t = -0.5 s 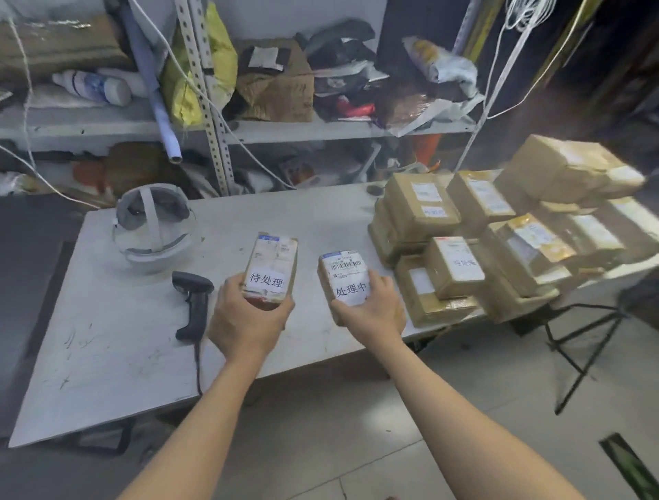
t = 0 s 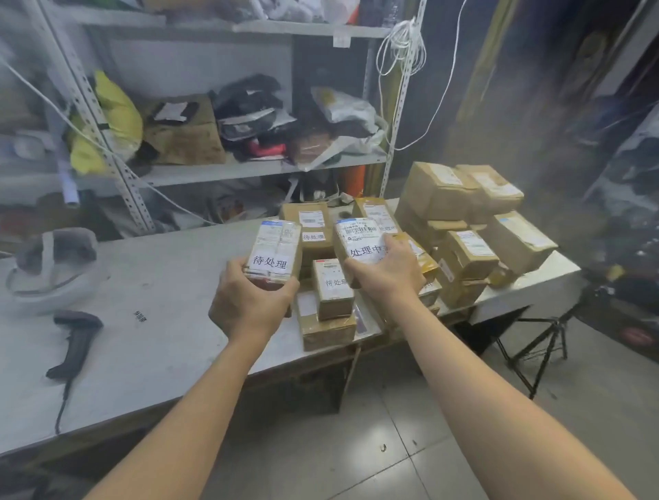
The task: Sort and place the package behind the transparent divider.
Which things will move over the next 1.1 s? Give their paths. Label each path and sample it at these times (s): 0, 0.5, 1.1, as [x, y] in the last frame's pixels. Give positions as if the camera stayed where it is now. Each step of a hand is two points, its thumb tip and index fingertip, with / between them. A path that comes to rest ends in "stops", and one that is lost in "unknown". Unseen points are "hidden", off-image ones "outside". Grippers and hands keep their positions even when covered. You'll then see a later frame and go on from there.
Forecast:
small box labeled 待处理: [274, 252] [338, 240] [343, 250]
small box labeled 处理中: [361, 244] [430, 230] [426, 238]
left hand: [295, 273]/[251, 260] [357, 251]/[321, 248] [366, 267]/[329, 261]
right hand: [347, 257]/[375, 241] [420, 239]/[439, 232] [414, 248]/[434, 237]

